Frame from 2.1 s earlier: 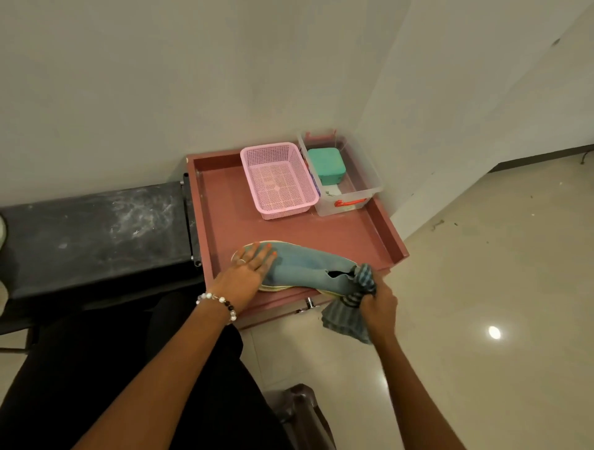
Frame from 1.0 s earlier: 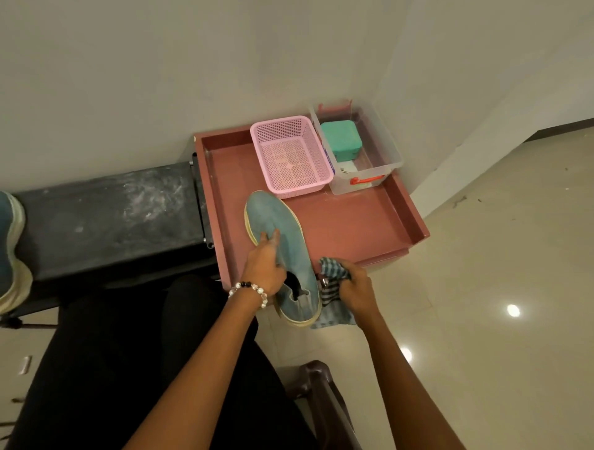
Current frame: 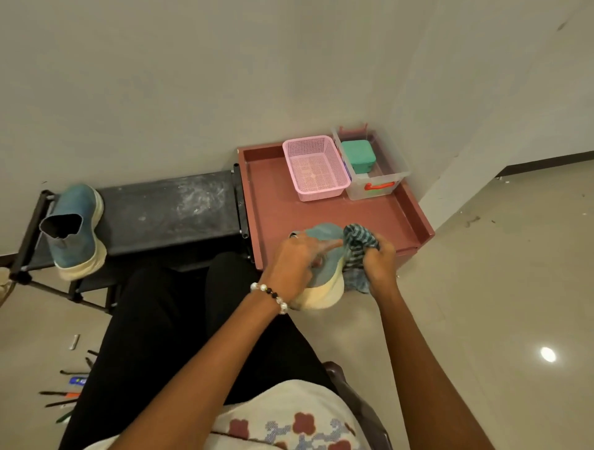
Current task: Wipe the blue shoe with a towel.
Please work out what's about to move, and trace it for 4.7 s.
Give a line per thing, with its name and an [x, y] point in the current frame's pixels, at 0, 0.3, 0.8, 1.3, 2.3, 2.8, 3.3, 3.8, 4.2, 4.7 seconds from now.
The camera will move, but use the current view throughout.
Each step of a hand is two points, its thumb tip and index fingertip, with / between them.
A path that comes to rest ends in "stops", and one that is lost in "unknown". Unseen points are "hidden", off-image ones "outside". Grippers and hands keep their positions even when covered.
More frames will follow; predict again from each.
blue slip-on shoe: [323, 264] [318, 235] [311, 228] [299, 220] [307, 216] [308, 216] [304, 219] [314, 218] [313, 215] [310, 220]
blue checked towel: [357, 255] [372, 245] [349, 219] [336, 205] [292, 222] [289, 228] [298, 220] [311, 219] [301, 230] [329, 216]
left hand: [305, 265]/[332, 246] [282, 231]/[299, 215] [265, 228]/[275, 215] [287, 247]/[276, 209] [275, 244]/[262, 214] [270, 248]/[262, 217] [273, 246]/[263, 216] [281, 250]/[278, 219] [280, 249]/[275, 217] [283, 249]/[281, 215]
right hand: [368, 254]/[358, 235] [387, 254]/[388, 227] [340, 230]/[324, 201] [326, 215]/[310, 193] [290, 244]/[286, 229] [300, 238]/[291, 223] [302, 240]/[300, 220] [326, 249]/[311, 223] [312, 253]/[304, 225] [334, 242]/[334, 212]

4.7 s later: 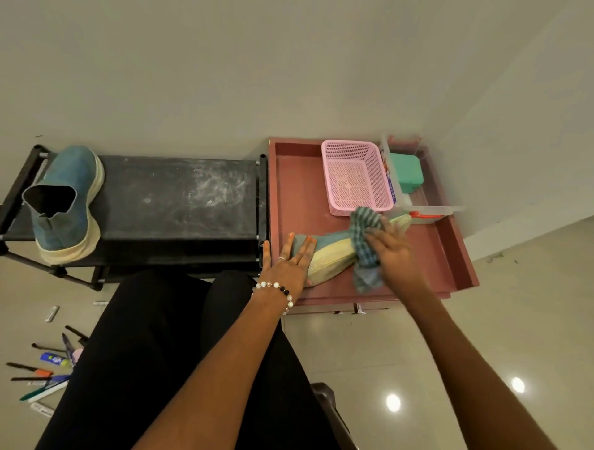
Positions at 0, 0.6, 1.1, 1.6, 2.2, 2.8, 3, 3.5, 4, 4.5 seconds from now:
blue slip-on shoe: [345, 247] [358, 246] [360, 246] [365, 256] [368, 258] [366, 257] [356, 253] [366, 258] stops
blue checked towel: [368, 245] [391, 236] [396, 233] [410, 254] [414, 258] [407, 263] [396, 255] [410, 252] [412, 267] [403, 272]
left hand: [307, 274]/[312, 234] [325, 265]/[344, 238] [332, 266]/[347, 244] [335, 279]/[350, 258] [334, 286]/[355, 258] [328, 287]/[356, 252] [330, 288]/[358, 253] [329, 289]/[357, 254] [332, 291]/[358, 257] [332, 297]/[361, 262]
right hand: [367, 276]/[375, 241] [388, 269]/[394, 235] [394, 255]/[401, 233] [401, 279]/[418, 246] [395, 292]/[415, 263] [430, 262]/[425, 245] [375, 286]/[379, 262] [409, 262]/[405, 252] [430, 271]/[422, 245] [396, 300]/[388, 266]

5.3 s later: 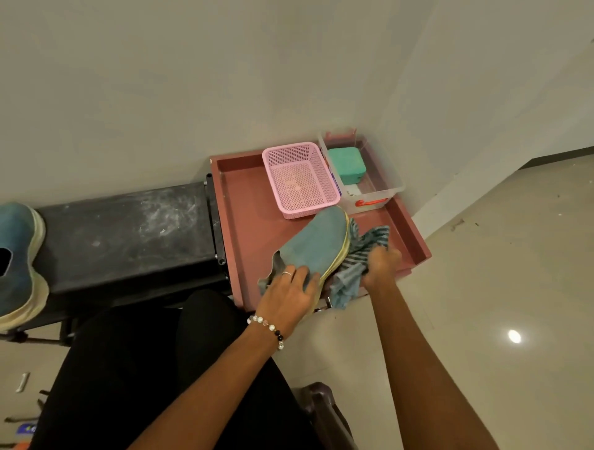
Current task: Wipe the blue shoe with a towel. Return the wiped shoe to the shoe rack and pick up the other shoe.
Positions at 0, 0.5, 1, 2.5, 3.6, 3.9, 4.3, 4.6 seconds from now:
blue slip-on shoe: [312, 252] [319, 264] [314, 263] [302, 288] [113, 232] stops
blue slip-on shoe: [19, 264] [19, 264] [19, 264] [19, 264] [19, 264] [19, 264] [16, 264] outside
blue checked towel: [357, 262] [389, 242] [379, 251] stops
left hand: [290, 307]/[306, 283] [293, 266]/[293, 265] [289, 269]/[274, 261] [281, 317]/[276, 307] [78, 242]/[87, 250] [52, 242]/[60, 244] outside outside
right hand: [373, 253]/[365, 245] [403, 227]/[398, 230] [291, 277]/[323, 274] [301, 295]/[307, 271] [132, 232]/[132, 240] [118, 221]/[121, 217] [5, 266]/[34, 254] outside

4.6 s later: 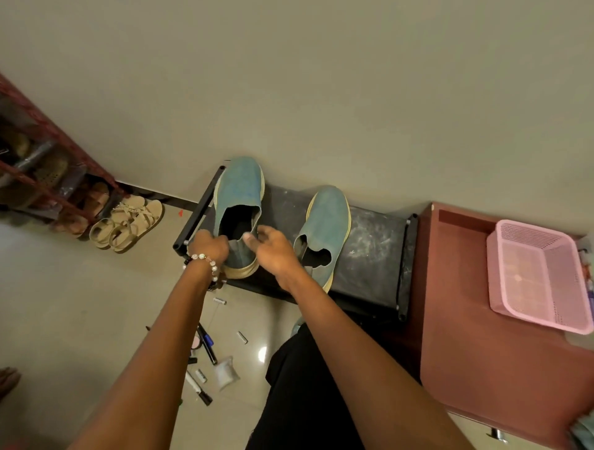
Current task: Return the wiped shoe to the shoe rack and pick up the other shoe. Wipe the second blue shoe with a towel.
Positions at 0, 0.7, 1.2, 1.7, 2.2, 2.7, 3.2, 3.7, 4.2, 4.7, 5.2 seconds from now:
blue slip-on shoe: [239, 215] [512, 322] [565, 418] [538, 386] [535, 384] [531, 378] [549, 396] [535, 396] [538, 398] [542, 402] [526, 391]
blue checked towel: [584, 431] [584, 431] [584, 431] [584, 431] outside outside outside outside outside outside outside
left hand: [222, 238]/[216, 242] [505, 363]/[498, 378] [537, 422]/[526, 435] [505, 406]/[494, 361] [497, 418]/[514, 389] [496, 409]/[499, 406] [502, 406]/[515, 410] [480, 408]/[507, 382] [510, 423]/[531, 392] [491, 407]/[526, 371] [481, 390]/[497, 355]
right hand: [244, 232]/[253, 228] [556, 371]/[562, 409] outside [571, 429]/[549, 432] outside outside outside outside outside outside outside

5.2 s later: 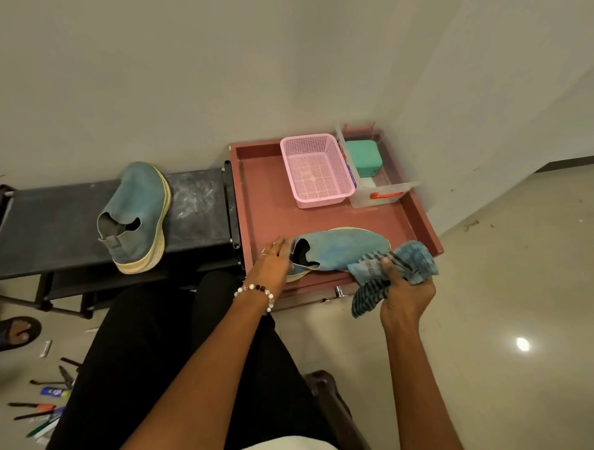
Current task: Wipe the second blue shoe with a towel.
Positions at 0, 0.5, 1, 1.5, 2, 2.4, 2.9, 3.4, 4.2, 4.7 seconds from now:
blue slip-on shoe: [329, 251] [333, 254] [324, 237] [325, 226] [325, 228] [323, 230] [325, 233] [330, 237] [344, 247] [346, 247]
blue checked towel: [390, 273] [379, 247] [351, 231] [305, 242] [299, 241] [299, 246] [301, 252] [307, 258] [345, 267] [347, 272]
left hand: [286, 263]/[290, 233] [292, 245]/[293, 228] [298, 280]/[284, 228] [289, 262]/[267, 225] [287, 268]/[271, 228] [276, 264]/[270, 228] [281, 266]/[272, 230] [287, 270]/[276, 232] [295, 276]/[319, 247] [304, 277]/[305, 229]
right hand: [383, 259]/[402, 254] [373, 244]/[381, 237] [333, 244]/[333, 214] [313, 273]/[298, 243] [317, 267]/[299, 246] [302, 274]/[287, 252] [311, 295]/[299, 258] [315, 302]/[303, 257] [340, 301]/[345, 258] [351, 297]/[346, 256]

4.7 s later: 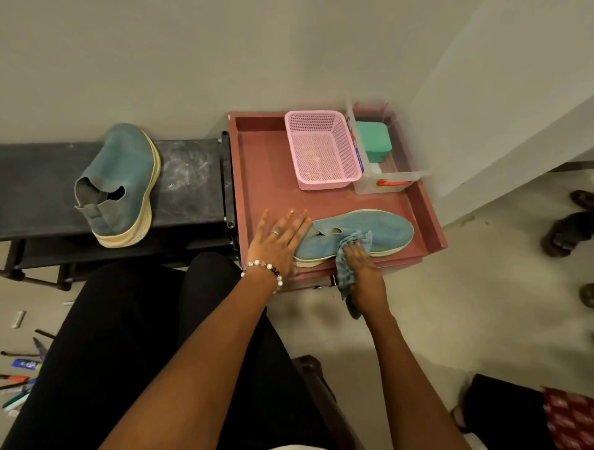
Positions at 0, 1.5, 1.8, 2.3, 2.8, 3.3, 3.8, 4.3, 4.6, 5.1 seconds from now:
blue checked towel: [350, 263] [341, 260] [318, 255] [318, 253] [317, 257] [325, 259] [332, 259] [330, 271] [365, 298] [343, 238]
left hand: [303, 264]/[308, 213] [303, 258]/[308, 217] [294, 250]/[309, 216] [292, 248]/[308, 215] [294, 247]/[308, 215] [296, 250]/[310, 216] [302, 257]/[310, 216] [302, 255]/[310, 217] [308, 263]/[311, 217] [300, 257]/[309, 219]
right hand: [349, 288]/[348, 244] [346, 273]/[342, 250] [312, 270]/[305, 249] [308, 275]/[307, 251] [317, 270]/[309, 252] [329, 267]/[325, 250] [338, 274]/[331, 248] [341, 269]/[333, 245] [394, 284]/[379, 275] [335, 258]/[342, 234]

